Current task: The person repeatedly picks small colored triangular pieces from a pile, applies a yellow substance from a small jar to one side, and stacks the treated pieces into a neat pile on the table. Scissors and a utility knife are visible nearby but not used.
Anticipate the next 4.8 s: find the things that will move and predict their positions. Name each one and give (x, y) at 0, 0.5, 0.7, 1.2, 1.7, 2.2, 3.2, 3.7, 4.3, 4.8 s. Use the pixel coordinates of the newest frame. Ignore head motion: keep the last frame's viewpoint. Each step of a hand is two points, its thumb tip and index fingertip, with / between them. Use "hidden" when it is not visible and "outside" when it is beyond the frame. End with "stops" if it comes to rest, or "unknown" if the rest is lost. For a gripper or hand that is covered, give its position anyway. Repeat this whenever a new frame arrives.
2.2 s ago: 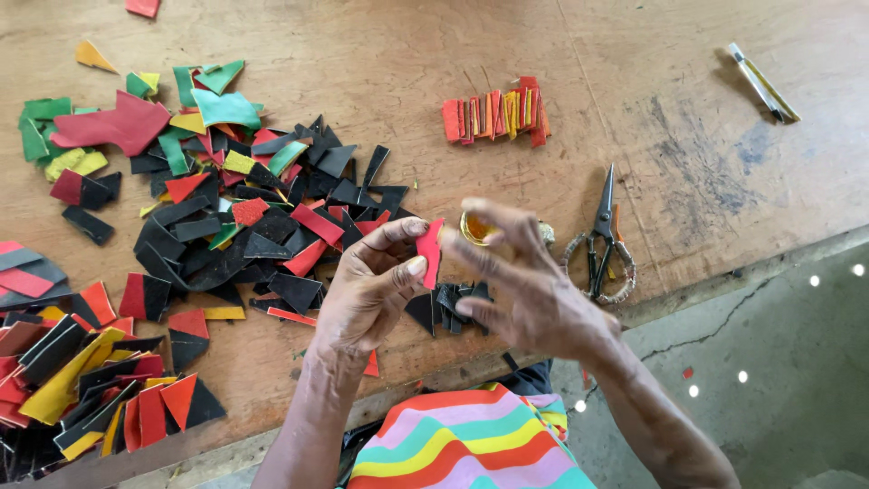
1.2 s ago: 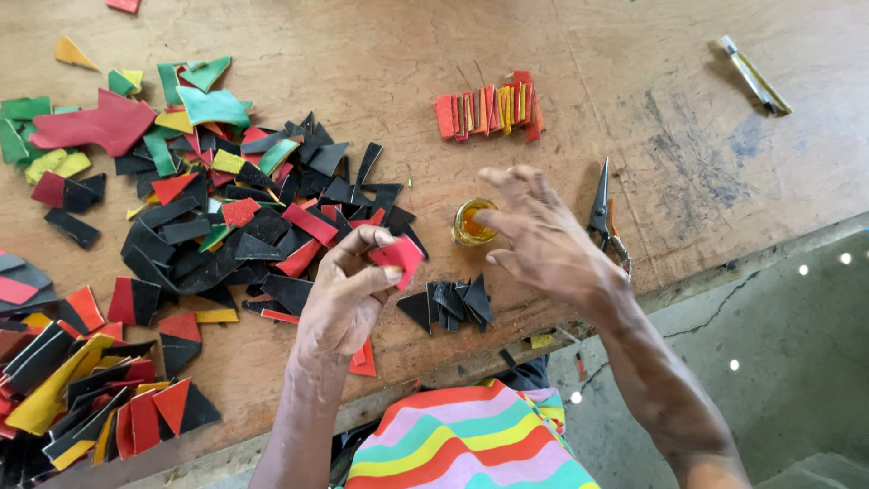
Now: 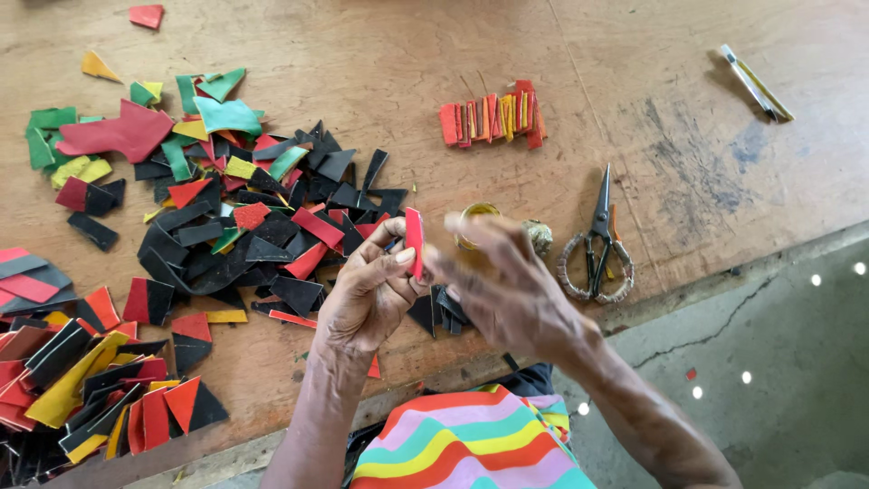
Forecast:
wide red leather piece: (414, 243) (415, 244) (419, 249) (428, 199) (447, 114) (433, 119) stops
orange-red four-sided leather piece: hidden hidden hidden hidden (384, 242) (384, 242) (386, 258) (410, 269) (410, 263) (414, 263)
left hand: (405, 254)/(403, 226) (407, 259)/(407, 233) (409, 266)/(407, 236) (423, 206)/(422, 195) (433, 114)/(446, 106) (389, 159)/(404, 146) (375, 259)/(373, 234) (399, 270)/(403, 241) (399, 265)/(402, 238) (403, 264)/(404, 235)
right hand: (452, 297)/(429, 260) (464, 255)/(425, 246) (460, 267)/(434, 258) (528, 213)/(545, 154) (553, 229)/(566, 180) (522, 252)/(522, 202) (504, 266)/(513, 225) (448, 341)/(427, 255) (447, 317)/(422, 276) (462, 271)/(438, 222)

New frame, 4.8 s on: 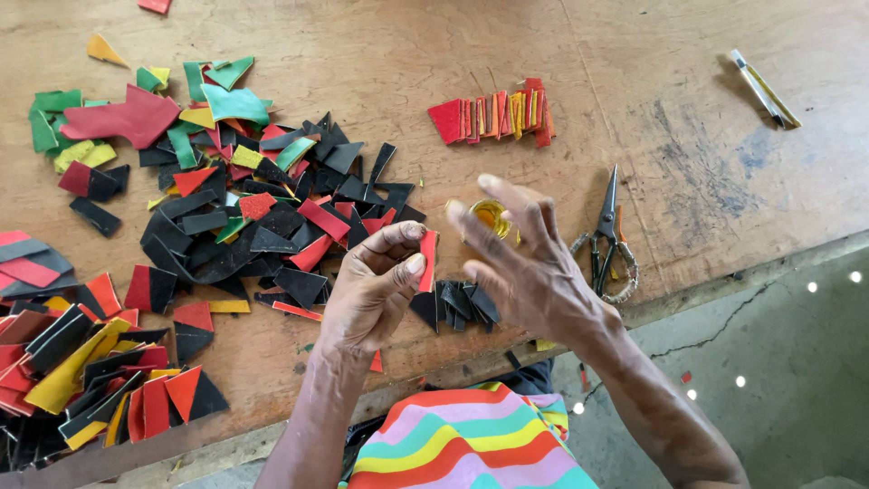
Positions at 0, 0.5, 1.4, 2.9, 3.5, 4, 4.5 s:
orange-red four-sided leather piece: (428, 259) (412, 248) (412, 240) (443, 266) (454, 112) stops
left hand: (415, 260)/(416, 231) (400, 251)/(401, 217) (407, 253)/(404, 227) (431, 277)/(434, 249) (444, 122)/(450, 105) (416, 124)/(435, 92) (331, 246)/(335, 205)
right hand: (473, 269)/(452, 218) (504, 271)/(497, 219) (495, 256)/(482, 220) (483, 237)/(481, 164) (566, 230)/(594, 161) (562, 240)/(586, 172) (515, 268)/(520, 196)

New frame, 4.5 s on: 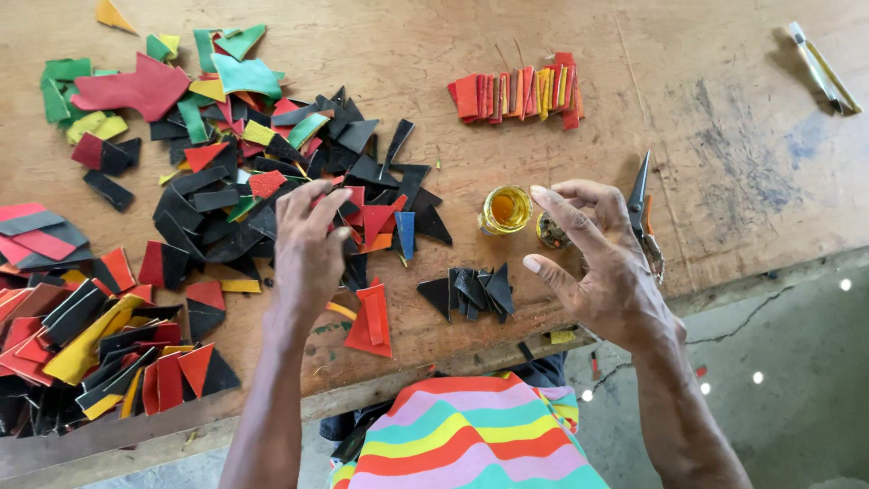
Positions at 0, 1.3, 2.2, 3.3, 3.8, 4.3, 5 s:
pinkish-red leather triangle: (375, 221) (441, 241) (436, 225) (448, 237) (445, 227) (458, 265) (424, 248)
left hand: (341, 232)/(345, 190) (429, 242)/(436, 214) (421, 228)/(426, 198) (437, 242)/(445, 215) (432, 234)/(435, 208) (443, 265)/(451, 228) (420, 255)/(417, 228)
right hand: (528, 265)/(537, 190) (507, 300)/(512, 240) (529, 260)/(520, 211) (487, 276)/(470, 207) (472, 306)/(447, 267) (499, 241)/(495, 178) (507, 253)/(502, 217)

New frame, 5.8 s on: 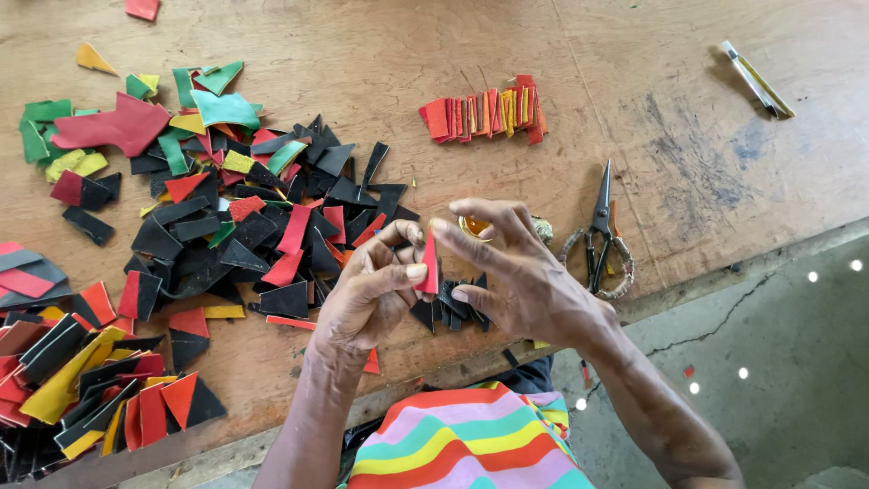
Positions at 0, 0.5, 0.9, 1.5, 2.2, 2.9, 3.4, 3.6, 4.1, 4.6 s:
pinkish-red leather triangle: (429, 266) (418, 247) (445, 247) (449, 107) (434, 109) stops
blue leather piece: hidden hidden hidden (392, 246) (392, 246) (360, 253) (409, 252) (423, 263) (421, 260) (418, 244)
left hand: (418, 268)/(415, 237) (411, 256)/(410, 231) (434, 253)/(432, 236) (438, 116)/(441, 103) (379, 230)/(377, 208) (361, 252)/(346, 225) (397, 253)/(396, 232) (408, 260)/(411, 240) (406, 257)/(409, 238) (401, 243)/(392, 228)
right hand: (462, 300)/(436, 231) (457, 310)/(431, 289) (493, 227)/(486, 164) (567, 227)/(591, 165) (513, 257)/(507, 207) (493, 249)/(485, 210) (491, 289)/(494, 221) (457, 336)/(444, 233) (452, 336)/(434, 276) (440, 311)/(468, 221)

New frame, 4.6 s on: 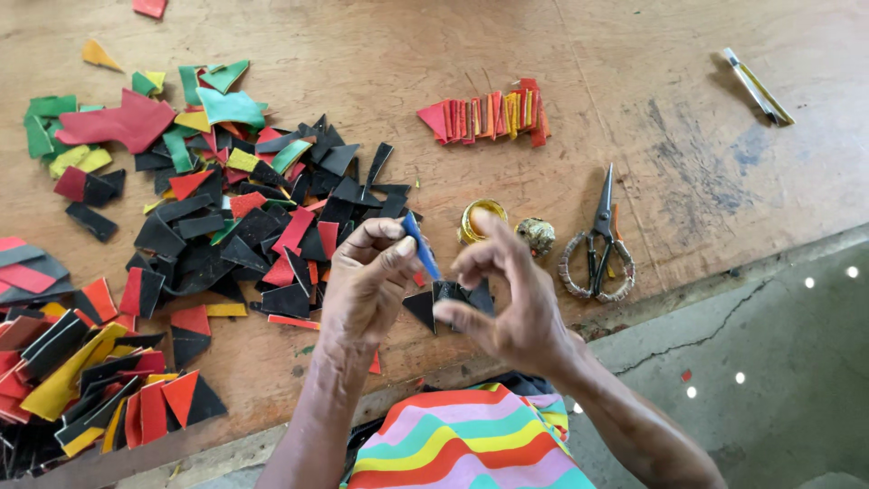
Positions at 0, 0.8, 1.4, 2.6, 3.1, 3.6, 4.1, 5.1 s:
blue leather piece: (421, 246) (428, 247) (421, 236) (440, 121) (448, 110) (438, 118) stops
orange-red tapered leather piece: (420, 278) (420, 278) (420, 278) (420, 278) (420, 278) (420, 278) (410, 252) (425, 257)
left hand: (405, 245)/(396, 230) (412, 259)/(408, 230) (408, 247)/(404, 230) (434, 131)/(441, 117) (437, 124)/(441, 110) (435, 264)/(409, 248) (416, 259)/(402, 236) (413, 266)/(415, 238)
right hand: (442, 312)/(472, 223) (459, 283)/(452, 233) (461, 292)/(433, 271) (559, 217)/(578, 160) (563, 221)/(578, 168) (506, 265)/(498, 217) (497, 256)/(490, 222) (456, 321)/(436, 233)

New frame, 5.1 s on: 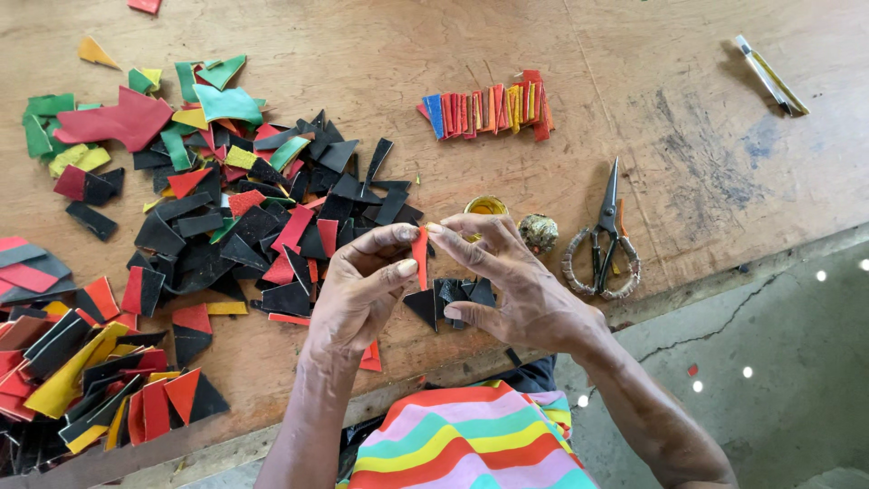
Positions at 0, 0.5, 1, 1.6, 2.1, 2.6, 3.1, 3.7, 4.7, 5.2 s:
orange-red tapered leather piece: (421, 255) (413, 239) (412, 269) (402, 251) (412, 244) (425, 270) (417, 257) (434, 177) (430, 113) (430, 113)
left hand: (408, 266)/(410, 237) (403, 254)/(402, 223) (405, 266)/(399, 245) (393, 264)/(398, 243) (403, 250)/(399, 227) (417, 275)/(412, 245) (402, 267)/(398, 244) (423, 187)/(426, 174) (341, 156)/(325, 108) (310, 236)/(280, 208)
right hand: (451, 321)/(430, 234) (455, 296)/(419, 272) (496, 250)/(479, 195) (495, 253)/(479, 214) (503, 276)/(504, 215) (455, 336)/(438, 239) (446, 347)/(423, 283) (517, 234)/(559, 142) (540, 250)/(579, 167) (473, 281)/(483, 198)

